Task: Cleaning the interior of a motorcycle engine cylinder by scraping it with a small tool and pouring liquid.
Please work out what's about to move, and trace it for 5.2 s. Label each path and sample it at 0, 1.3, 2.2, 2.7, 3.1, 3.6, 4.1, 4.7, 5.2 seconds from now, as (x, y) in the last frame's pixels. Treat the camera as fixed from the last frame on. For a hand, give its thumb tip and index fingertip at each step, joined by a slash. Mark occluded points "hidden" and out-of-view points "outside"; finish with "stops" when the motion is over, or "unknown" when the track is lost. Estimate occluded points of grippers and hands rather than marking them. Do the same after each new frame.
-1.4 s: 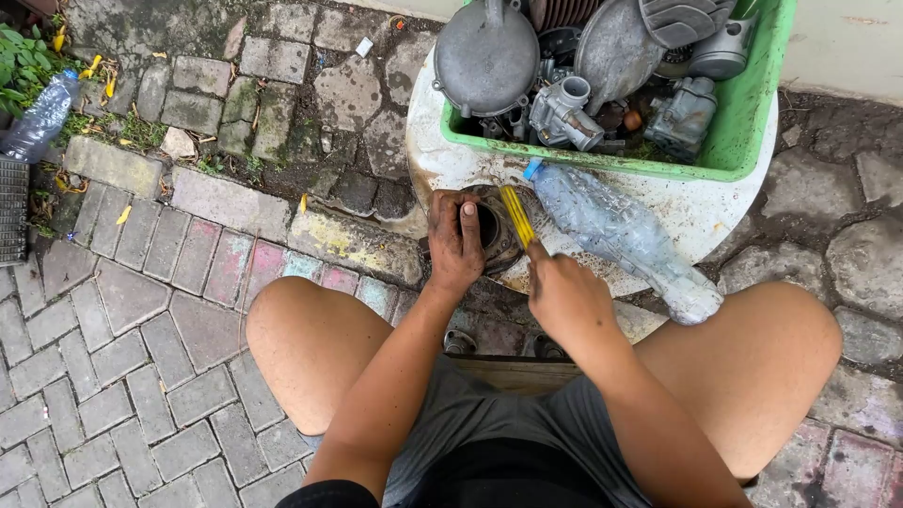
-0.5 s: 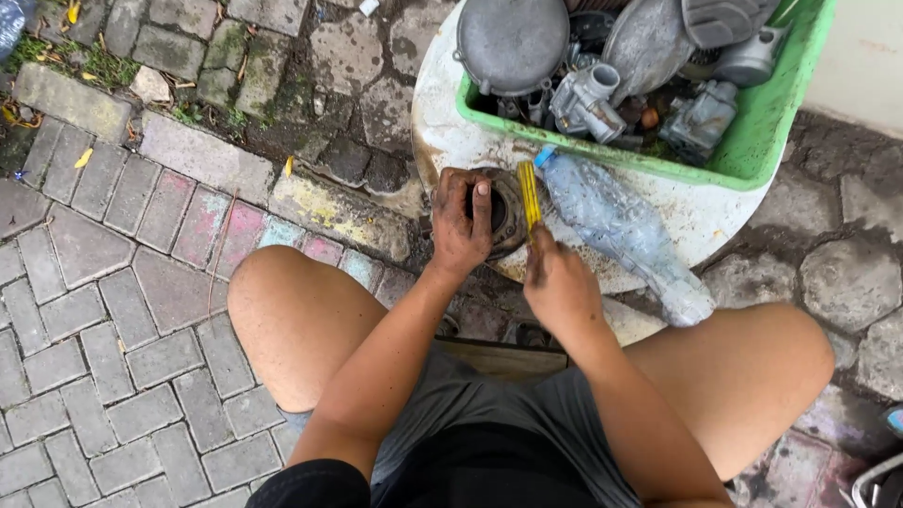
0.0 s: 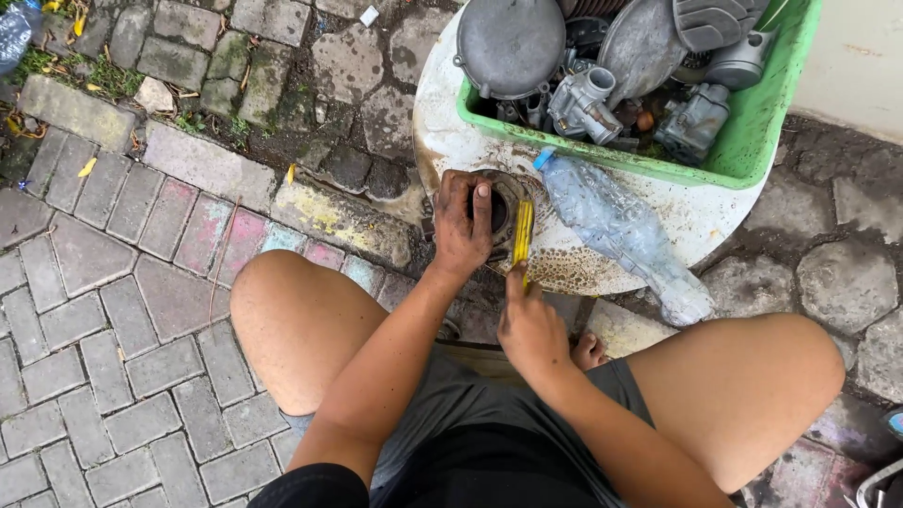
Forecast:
yellow-handled brush: (521, 257) (506, 287) (510, 275) (483, 296) (506, 287) (501, 296) (513, 264) (500, 295) (538, 294)
grimy metal engine cylinder: (494, 212) (501, 213) (506, 217) (504, 217) (493, 230) (494, 215) (496, 215) (488, 224) (493, 222)
left hand: (473, 186)/(489, 189) (479, 184)/(494, 184) (487, 185)/(504, 186) (487, 185)/(503, 185) (509, 242)/(523, 219) (516, 207)/(508, 188) (511, 197)/(500, 182) (504, 232)/(513, 201) (502, 217)/(506, 201)
right hand: (517, 315)/(515, 271) (493, 303)/(496, 294) (494, 285)/(499, 279) (468, 303)/(476, 297) (493, 292)/(511, 281) (482, 313)/(496, 295) (496, 281)/(508, 263) (483, 311)/(494, 296) (529, 295)/(542, 277)

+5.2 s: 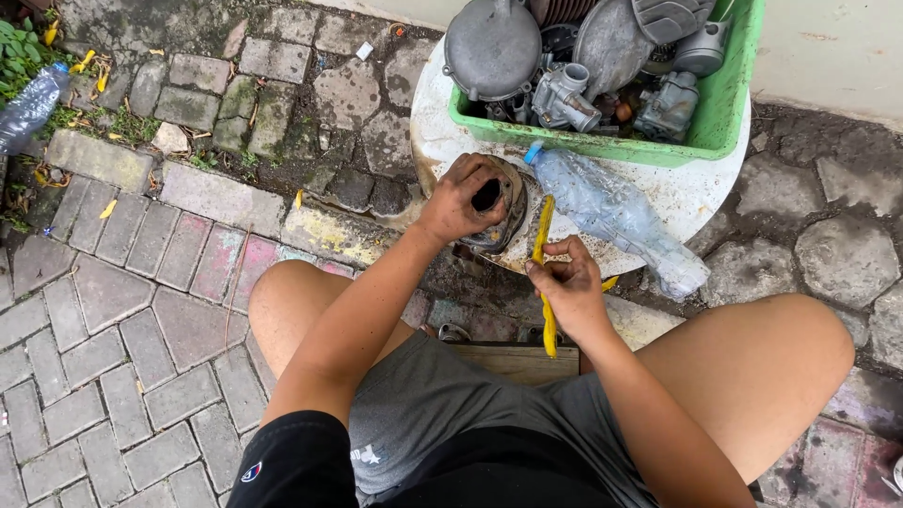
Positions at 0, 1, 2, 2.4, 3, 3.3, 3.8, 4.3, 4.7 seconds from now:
yellow-handled brush: (540, 268) (497, 261) (495, 270) (510, 253) (482, 273) (522, 247) (531, 242) (467, 241) (455, 240)
grimy metal engine cylinder: (491, 203) (479, 205) (478, 210) (476, 215) (478, 205) (471, 203) (466, 206) stops
left hand: (499, 198)/(501, 182) (497, 174)/(493, 192) (494, 201)/(496, 198) (482, 187)/(489, 198) (466, 170)/(469, 183) (462, 178)/(469, 170) (456, 187)/(462, 182) (451, 189)/(463, 184) (448, 187)/(464, 180)
right hand: (532, 270)/(543, 252) (487, 297)/(488, 264) (482, 309)/(486, 271) (500, 287)/(508, 250) (467, 314)/(475, 275) (540, 303)/(516, 253) (570, 262)/(544, 255) (493, 268)/(467, 244) (472, 271)/(452, 247)

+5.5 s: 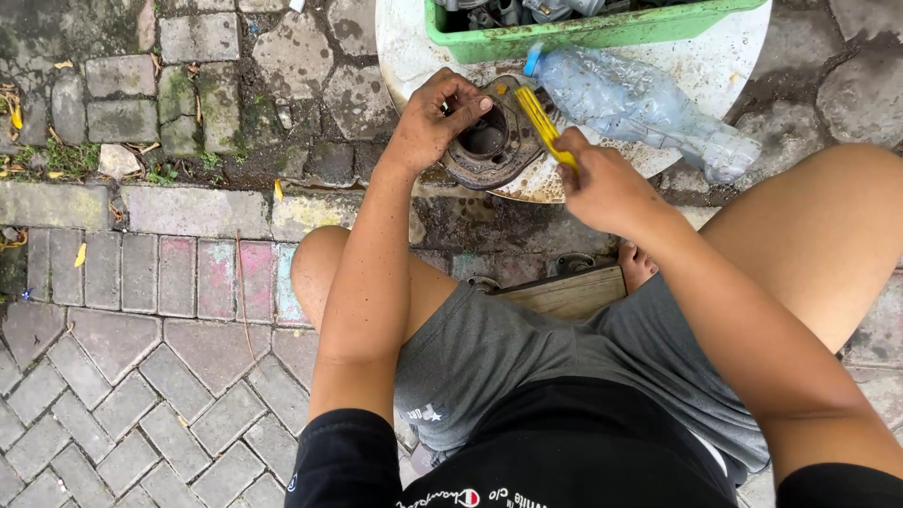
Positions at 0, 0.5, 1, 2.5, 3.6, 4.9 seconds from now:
yellow-handled brush: (555, 143) (530, 122) (550, 159) (541, 146) (522, 90) (561, 164)
left hand: (484, 104)/(479, 106) (489, 98)/(461, 101) (490, 99)/(463, 81) (485, 90)/(469, 80) (486, 90)/(462, 79) (487, 94)/(465, 90)
right hand: (571, 190)/(552, 156) (561, 169)/(542, 140) (559, 202)/(547, 179) (553, 203)/(543, 164) (533, 147)/(522, 110) (559, 221)/(557, 175)

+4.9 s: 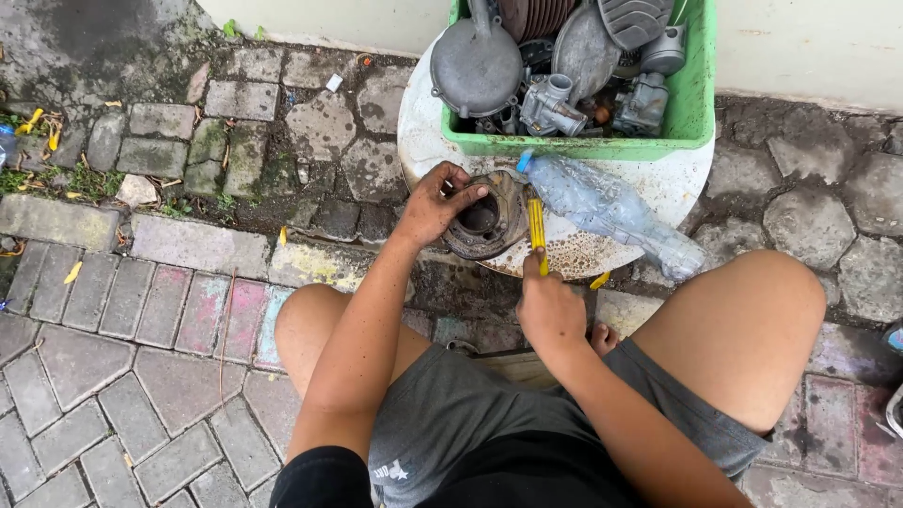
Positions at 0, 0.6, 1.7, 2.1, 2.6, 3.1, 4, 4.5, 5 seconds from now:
yellow-handled brush: (540, 251) (533, 251) (486, 293) (488, 287) (503, 274) (492, 285) (494, 285) (508, 264) (539, 230)
grimy metal engine cylinder: (483, 214) (494, 211) (507, 210) stops
left hand: (483, 188)/(465, 182) (513, 210)/(498, 182) (518, 204)/(515, 196) (517, 204)/(512, 197) (519, 201)/(516, 194) (519, 202)/(516, 195) (521, 204)/(518, 195) (520, 201)/(517, 193) (510, 197)/(514, 188)
right hand: (535, 299)/(536, 260) (530, 270)/(532, 258) (479, 305)/(491, 288) (476, 295)/(490, 280) (493, 280)/(506, 264) (483, 294)/(500, 277) (483, 298)/(499, 280) (497, 273)/(513, 257) (544, 265)/(540, 243)

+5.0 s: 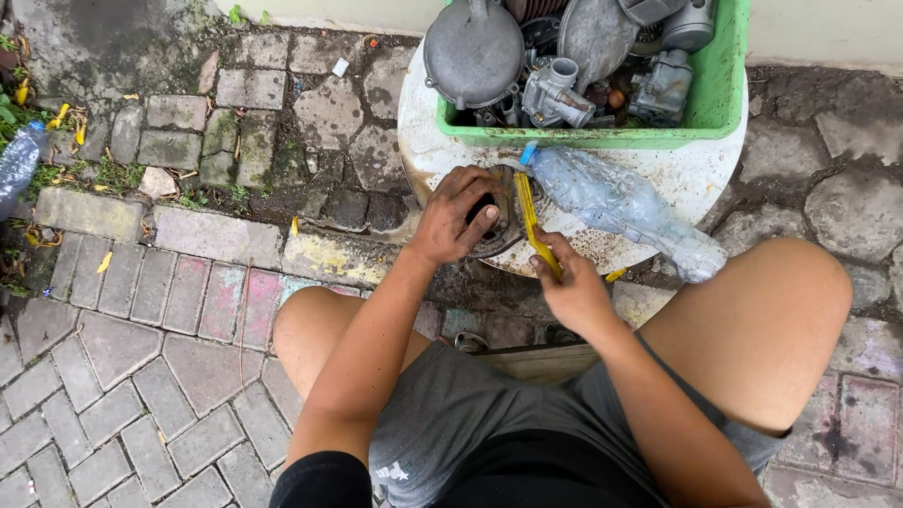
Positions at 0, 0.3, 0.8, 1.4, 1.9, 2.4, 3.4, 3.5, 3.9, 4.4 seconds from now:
yellow-handled brush: (535, 233) (516, 253) (495, 262) (488, 260) (535, 226) (505, 207) (533, 224) (536, 215) (542, 211) (518, 208)
grimy metal engine cylinder: (491, 213) (471, 215) (457, 215) (462, 213) (461, 214) (464, 214) (463, 217) (466, 220) (484, 218) (476, 210)
left hand: (495, 204)/(503, 192) (464, 198)/(457, 181) (443, 202)/(437, 190) (446, 205)/(441, 185) (445, 198)/(440, 182) (452, 194)/(447, 181) (465, 207)/(440, 183) (497, 235)/(461, 189) (497, 208)/(484, 191) (473, 178)/(460, 174)
right hand: (540, 270)/(537, 246) (528, 306)/(517, 268) (528, 286)/(507, 276) (523, 286)/(503, 274) (554, 258)/(537, 240) (510, 264)/(510, 228) (560, 262)/(545, 232) (572, 241)/(551, 213) (571, 237)/(550, 217) (533, 256)/(520, 228)

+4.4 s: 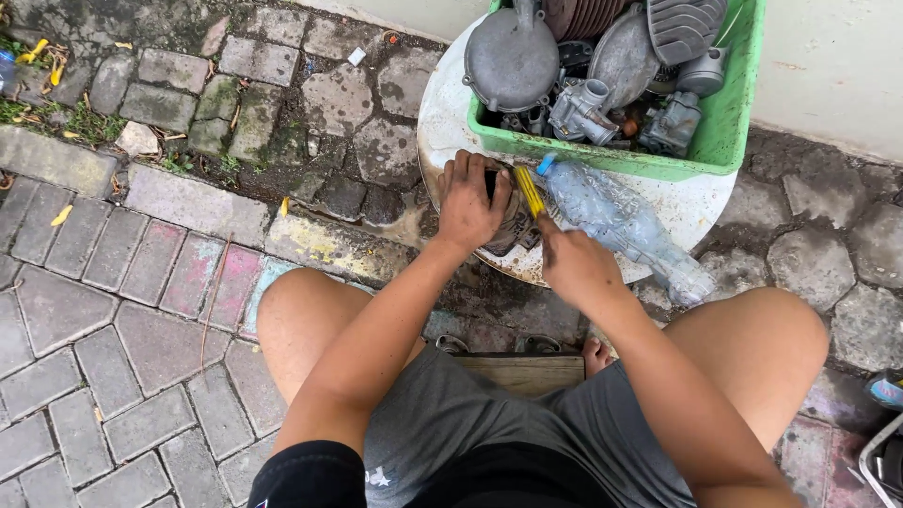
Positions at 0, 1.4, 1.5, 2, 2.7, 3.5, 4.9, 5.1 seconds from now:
yellow-handled brush: (539, 210) (513, 168) (532, 180) (538, 232) (528, 248) (514, 261) (520, 242) (539, 211)
left hand: (503, 174)/(489, 169) (492, 179)/(500, 167) (492, 181)/(498, 173) (496, 174)/(506, 164) (496, 179)/(503, 173) (490, 186)/(498, 176) (506, 164)/(524, 166) (504, 163)/(521, 169)
right hand: (549, 257)/(537, 230) (536, 191)/(514, 176) (554, 194)/(540, 181) (543, 280)/(539, 248) (521, 299)/(522, 264) (498, 313)/(507, 274) (510, 299)/(514, 254) (534, 273)/(538, 225)

